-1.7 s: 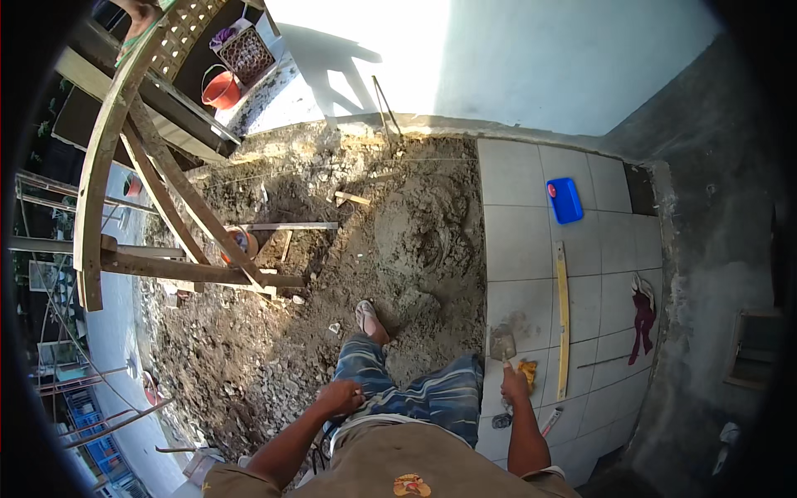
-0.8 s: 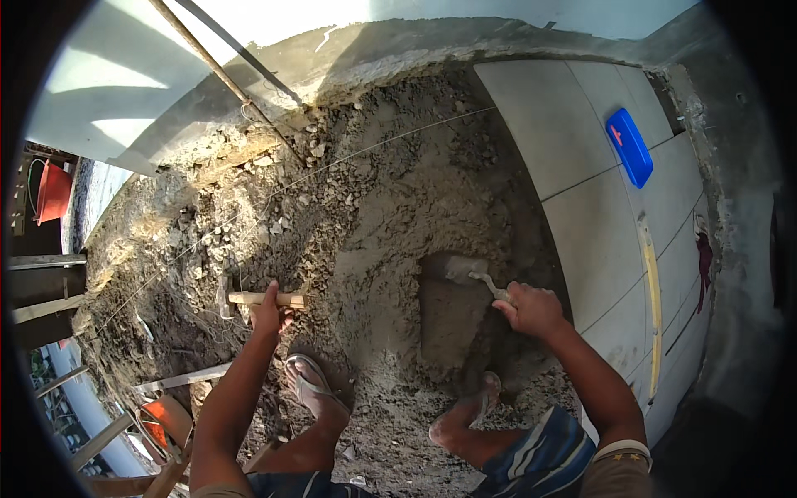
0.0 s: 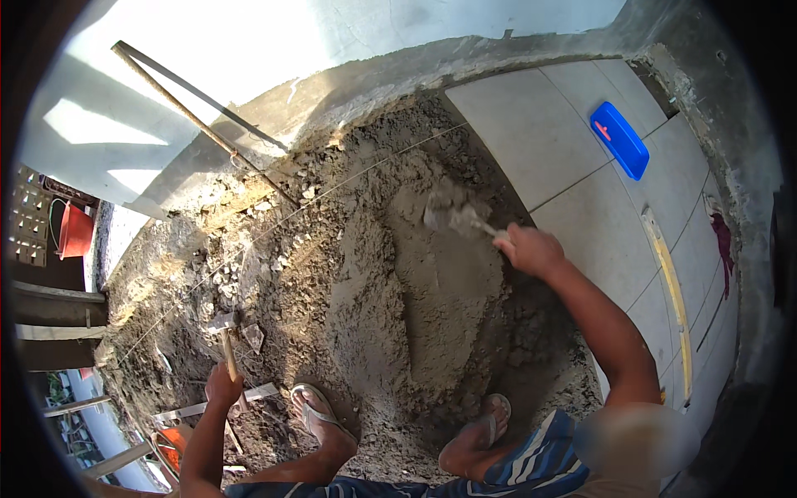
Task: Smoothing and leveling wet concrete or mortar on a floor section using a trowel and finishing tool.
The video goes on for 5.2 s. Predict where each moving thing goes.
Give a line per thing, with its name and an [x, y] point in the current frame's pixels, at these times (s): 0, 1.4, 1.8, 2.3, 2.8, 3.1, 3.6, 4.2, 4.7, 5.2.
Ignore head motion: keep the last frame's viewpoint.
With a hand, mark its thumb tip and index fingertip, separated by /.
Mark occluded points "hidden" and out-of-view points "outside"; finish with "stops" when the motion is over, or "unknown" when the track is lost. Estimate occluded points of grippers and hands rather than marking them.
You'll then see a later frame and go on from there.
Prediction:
steel trowel with wooden handle: [468, 222] [432, 308] [421, 148] [452, 179] [479, 382] [461, 301] [445, 243] [438, 139] [447, 144] [427, 185]
hammer with wooden handle: [228, 345] hidden hidden hidden hidden hidden hidden [218, 300] stops
thin white guide string: [314, 200] [327, 174] [322, 167] [330, 180] [337, 183] [336, 183] [333, 175] stops
left hand: [239, 375]/[221, 362] [327, 192]/[327, 191] [324, 188]/[324, 188] [329, 200]/[329, 199] [329, 202]/[329, 203] [328, 202]/[327, 205] [326, 194]/[325, 196] stops
right hand: [497, 245]/[516, 242] [452, 332]/[475, 317] [428, 161]/[451, 174] [465, 194]/[491, 202] [493, 393]/[455, 407] [472, 315]/[440, 331] [443, 264]/[461, 280] [444, 144]/[464, 159] [454, 147]/[463, 175] [427, 207]/[449, 224]

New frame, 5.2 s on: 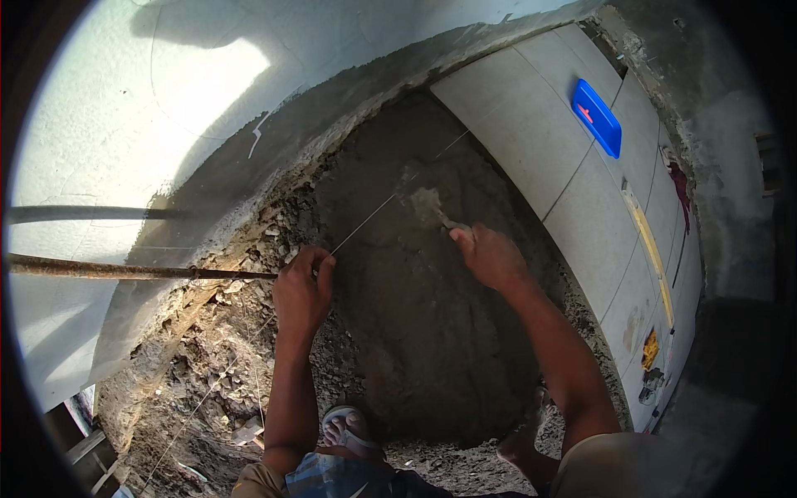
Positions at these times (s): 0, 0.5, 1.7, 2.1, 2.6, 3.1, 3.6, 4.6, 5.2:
steel trowel with wooden handle: [436, 213] [498, 330] [433, 164] [453, 195] [500, 333] [505, 284] [523, 288] [490, 285] [372, 247]
thin white guide string: [336, 249] [332, 254] [333, 250] [329, 250] [328, 260] [333, 265] [333, 265] [324, 265] [322, 263]
left hand: [328, 258]/[323, 258] [323, 266]/[319, 265] [323, 263]/[319, 264] [319, 262]/[316, 262] [322, 271]/[317, 270] [334, 273]/[325, 270] [336, 274]/[324, 270] [323, 273]/[315, 270] [317, 275]/[311, 274]
right hand: [448, 245]/[468, 253] [514, 354]/[534, 344] [446, 173]/[446, 203] [467, 213]/[484, 226] [525, 364]/[540, 360] [519, 314]/[537, 311] [542, 305]/[547, 324] [506, 299]/[508, 320] [407, 262]/[426, 276]

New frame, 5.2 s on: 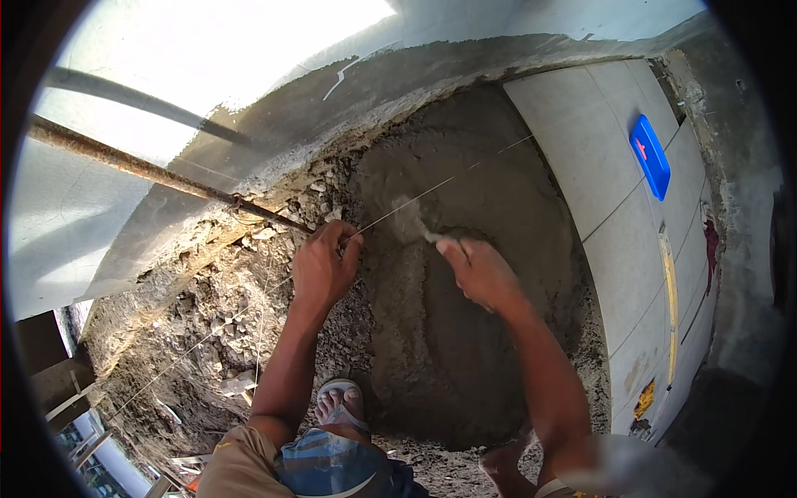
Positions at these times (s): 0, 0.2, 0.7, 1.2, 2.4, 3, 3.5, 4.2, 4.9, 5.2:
steel trowel with wooden handle: [417, 225] [461, 328] [472, 371] [403, 221] [508, 414] [468, 164] [410, 200] [470, 248] [493, 404] [482, 314]
thin white guide string: [364, 229] [355, 237] [352, 244] [343, 244] [357, 240] [349, 235] [355, 229] [347, 232] [359, 224] [369, 228]
left hand: [356, 240]/[350, 237] [346, 246]/[341, 243] [344, 252]/[340, 250] [335, 254]/[332, 252] [348, 249]/[343, 244] [340, 244]/[335, 243] [345, 237]/[341, 236] [336, 240]/[332, 239] [351, 232]/[344, 232] [359, 235]/[352, 234]
right hand: [450, 248]/[463, 267] [493, 365]/[510, 357] [498, 394]/[519, 383] [430, 246]/[457, 252] [525, 432]/[547, 427] [482, 185]/[501, 195] [438, 213]/[454, 225] [501, 276]/[517, 285] [492, 426]/[459, 430] [498, 345]/[470, 363]

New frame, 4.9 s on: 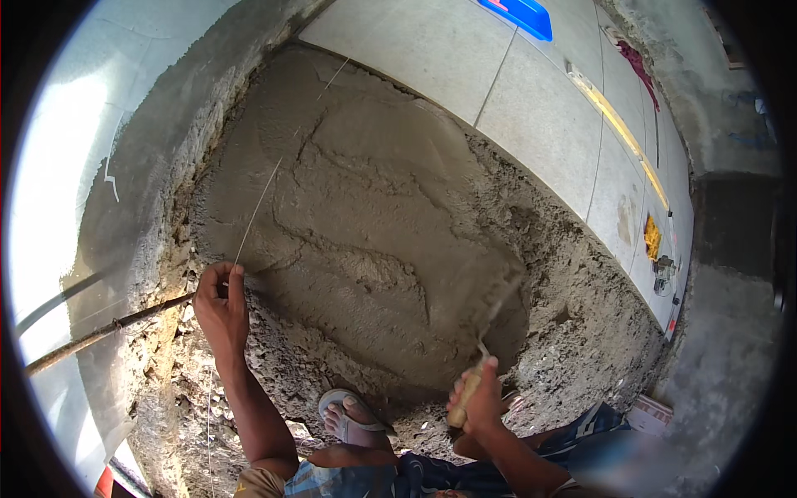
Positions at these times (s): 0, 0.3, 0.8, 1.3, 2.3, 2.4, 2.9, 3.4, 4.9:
steel trowel with wooden handle: [483, 336] [403, 263] [409, 237] [377, 265] [307, 99] [311, 96] [371, 119] [319, 85] [262, 204]
right hand: [494, 359]/[466, 378] [436, 286]/[424, 316] [434, 252]/[422, 285] [411, 286]/[436, 267] [322, 100]/[356, 113] [326, 98]/[354, 122] [388, 123]/[415, 147] [339, 83]/[369, 114] [287, 203]/[318, 203]

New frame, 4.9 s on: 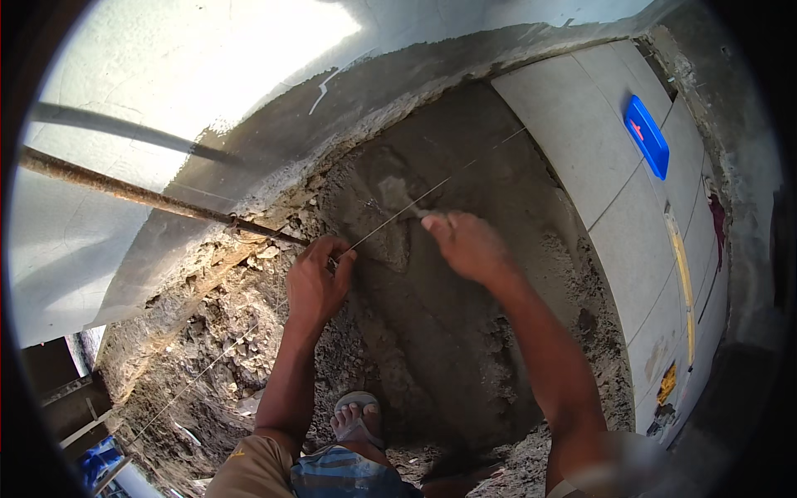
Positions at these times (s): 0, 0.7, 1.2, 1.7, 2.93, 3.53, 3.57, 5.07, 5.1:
steel trowel with wooden handle: [406, 203] [494, 263] [524, 196] [492, 372] [557, 258] [532, 392] [534, 384] [433, 452] [427, 457]
thin white guide string: [355, 247] [353, 248] [347, 245] [346, 245] [345, 248] [371, 228] [371, 228] [359, 244] [362, 243]
left hand: [349, 254]/[341, 250] [346, 257]/[341, 254] [339, 255]/[333, 251] [337, 255]/[332, 252] [336, 259]/[331, 258] [361, 237]/[354, 236] [361, 237]/[354, 236] [359, 252]/[352, 249] [358, 252]/[350, 249]
right hand: [434, 216]/[450, 230] [515, 291]/[532, 298] [538, 210]/[546, 230] [507, 394]/[528, 387] [566, 281]/[574, 289] [537, 410]/[507, 419] [541, 402]/[511, 412] [452, 485]/[464, 483] [443, 491]/[455, 489]

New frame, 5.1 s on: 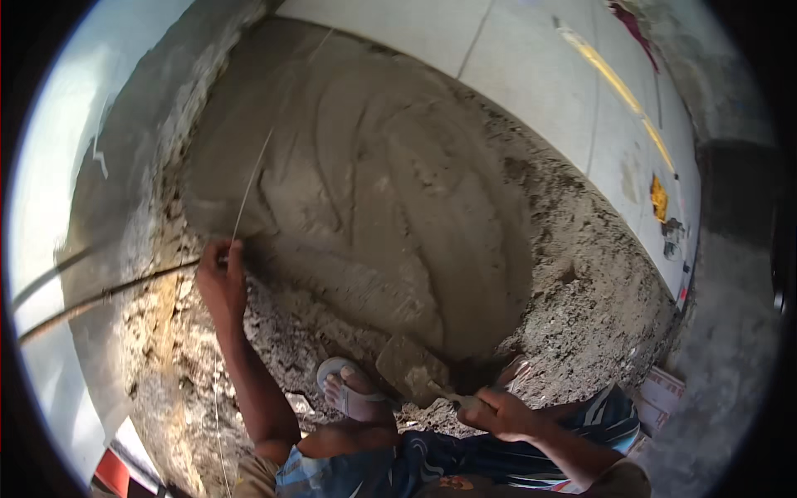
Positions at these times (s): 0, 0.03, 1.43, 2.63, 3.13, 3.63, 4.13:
steel trowel with wooden handle: [431, 383] [429, 391] [369, 350] [430, 351] [443, 335] [423, 391] [515, 288]
thin white guide string: [235, 233] [237, 230] [220, 250] stops
left hand: [237, 240]/[234, 241] [236, 240]/[233, 242] [217, 263]/[215, 262] [222, 263]/[220, 261] [220, 267]/[217, 265] [226, 256]/[221, 253] [224, 264]/[219, 260]
right hand: [466, 409]/[482, 400] [462, 419]/[478, 409] [388, 369]/[402, 360] [442, 376]/[440, 361] [460, 354]/[468, 345] [462, 398]/[463, 387] [532, 312]/[533, 305]

